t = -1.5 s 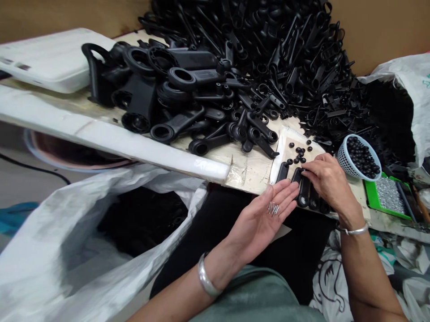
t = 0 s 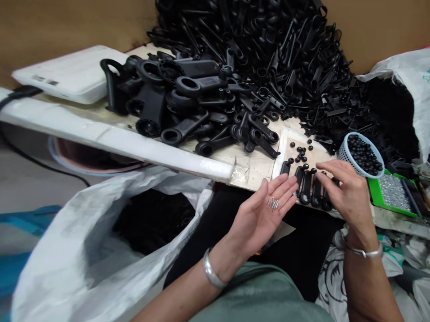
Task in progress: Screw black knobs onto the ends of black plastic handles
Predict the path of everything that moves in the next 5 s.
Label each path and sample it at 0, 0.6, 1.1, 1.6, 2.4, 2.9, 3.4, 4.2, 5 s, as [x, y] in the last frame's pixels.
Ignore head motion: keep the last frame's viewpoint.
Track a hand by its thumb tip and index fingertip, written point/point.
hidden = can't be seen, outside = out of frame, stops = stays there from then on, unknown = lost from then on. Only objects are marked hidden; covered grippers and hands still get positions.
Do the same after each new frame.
handful of small silver screws: [273, 204] [272, 203] [264, 203] [260, 199] hidden hidden hidden hidden hidden
black plastic handle: [335, 182] [335, 182] [335, 182] [335, 182] [335, 182] [358, 191] [353, 190] [350, 188] [355, 196]
black plastic handle: [326, 197] [326, 197] [326, 197] [326, 197] [326, 197] [362, 192] [355, 187] [351, 185] [359, 195]
left hand: [268, 176]/[289, 174] [259, 174]/[284, 170] [256, 172]/[279, 169] [254, 171]/[275, 169] unknown
right hand: [315, 174]/[311, 168] [279, 203]/[275, 206] [305, 160]/[302, 164] [296, 159]/[291, 159] [379, 255]/[373, 248] unknown

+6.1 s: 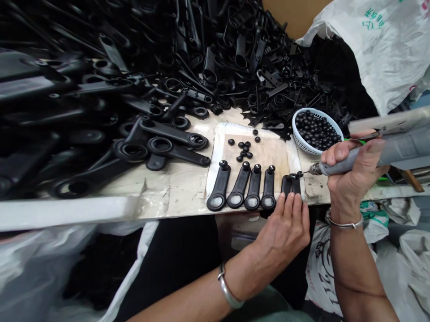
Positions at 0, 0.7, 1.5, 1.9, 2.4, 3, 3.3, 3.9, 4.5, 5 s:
grey electric screwdriver: [383, 152] [370, 157] [375, 156] [369, 155] [369, 147] [377, 157] [377, 157] [378, 158] [371, 150] [365, 148]
right hand: [383, 132]/[355, 138] [373, 132]/[344, 147] [391, 135]/[359, 143] [381, 134]/[360, 138] [357, 130]/[338, 150] [395, 131]/[369, 141] [386, 134]/[365, 141] [396, 134]/[370, 143] [370, 125]/[349, 152] [346, 126]/[333, 160]

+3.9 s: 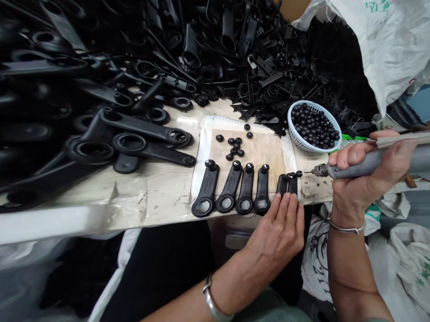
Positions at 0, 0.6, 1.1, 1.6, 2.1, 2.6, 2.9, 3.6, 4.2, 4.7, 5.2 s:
grey electric screwdriver: [386, 161] [379, 152] [373, 149] [386, 141] [391, 166] [379, 160] [376, 158] [354, 153] [390, 145] [393, 165] [360, 131]
black plastic handle: [282, 186] [282, 186] [282, 186] [283, 186] [283, 185] [283, 186] [283, 186] [282, 186] [283, 186] [281, 195] [281, 195]
black plastic handle: [262, 191] [262, 191] [262, 191] [262, 191] [262, 191] [262, 191] [262, 191] [262, 191] [262, 191] [262, 178] [263, 180]
black plastic handle: [246, 190] [246, 190] [246, 190] [246, 190] [246, 190] [246, 190] [246, 190] [246, 190] [246, 190] [247, 179] [250, 181]
left hand: [292, 222]/[301, 203] [295, 221]/[302, 204] [292, 223]/[302, 204] [294, 222]/[302, 203] [294, 222]/[302, 201] [295, 221]/[302, 201] [295, 221]/[302, 201] [298, 220]/[302, 201] [298, 222]/[304, 201] [267, 214]/[280, 193] [262, 216]/[273, 197]
right hand: [410, 134]/[377, 143] [381, 123]/[352, 153] [352, 124]/[335, 161] [329, 137]/[329, 140] [372, 141]/[365, 144] [353, 139]/[354, 141] [350, 134]/[350, 140] [312, 135]/[323, 150] [347, 130]/[347, 142] [356, 138]/[366, 136] [311, 109]/[319, 112]

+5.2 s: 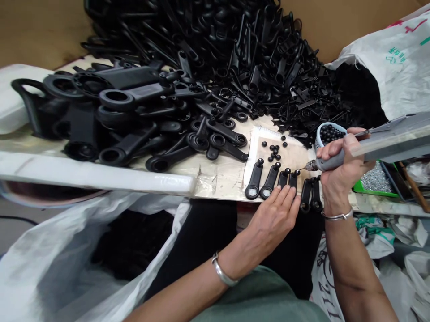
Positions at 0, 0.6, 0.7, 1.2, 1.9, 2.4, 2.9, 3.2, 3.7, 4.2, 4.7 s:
grey electric screwdriver: [376, 148] [373, 148] [371, 148] [359, 143] [356, 141] [352, 141] [355, 145] [362, 146] [369, 148] [400, 180] [395, 195]
left hand: [289, 210]/[299, 195] [290, 212]/[299, 196] [290, 212]/[299, 196] [289, 214]/[299, 197] [290, 214]/[299, 197] [291, 211]/[299, 195] [289, 214]/[299, 196] [287, 216]/[298, 197] [285, 213]/[298, 197] [308, 196]/[307, 191] [304, 198]/[306, 201]
right hand: [345, 133]/[350, 135] [341, 136]/[346, 136] [340, 135]/[345, 136] [333, 129]/[339, 132] [330, 126]/[336, 131] [329, 126]/[327, 148] [346, 134]/[349, 133] [345, 139]/[345, 138] [338, 141]/[332, 155] [392, 163]/[391, 156] [397, 172]/[394, 164]

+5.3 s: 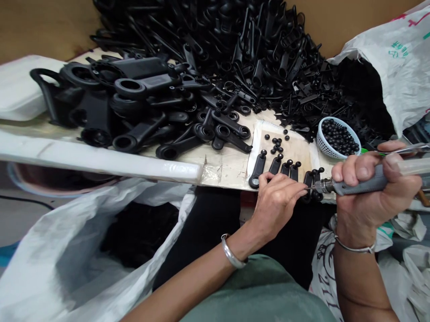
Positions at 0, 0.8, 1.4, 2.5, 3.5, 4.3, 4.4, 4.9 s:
grey electric screwdriver: [386, 175] [366, 132] [354, 129] [368, 133] [353, 131] [352, 129] [350, 128] [338, 127]
left hand: [303, 188]/[306, 191] [291, 197]/[300, 188] [290, 199]/[300, 188] [291, 198]/[300, 187] [290, 199]/[300, 187] [289, 197]/[297, 189] stops
right hand: [387, 156]/[387, 152] [342, 118]/[341, 128] [328, 115]/[334, 123] [340, 124]/[344, 130] [324, 125]/[322, 143] [319, 120]/[318, 144] [317, 117]/[315, 143] [304, 126]/[308, 144]

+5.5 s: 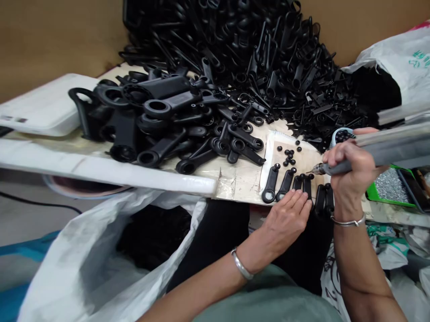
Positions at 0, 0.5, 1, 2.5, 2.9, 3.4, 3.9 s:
grey electric screwdriver: [380, 155] [366, 146] [361, 145] [342, 139] [367, 142] [350, 134] [340, 133]
left hand: [302, 212]/[310, 201] [293, 206]/[297, 192] [292, 205]/[296, 192] [291, 209]/[296, 193] [292, 209]/[297, 192] [284, 206]/[291, 191] [279, 205]/[288, 192]
right hand: [341, 144]/[354, 135] [329, 138]/[342, 132] [325, 140]/[336, 134] [302, 136]/[310, 147] [335, 138]/[343, 129] [313, 129]/[323, 119] [303, 132]/[311, 120]

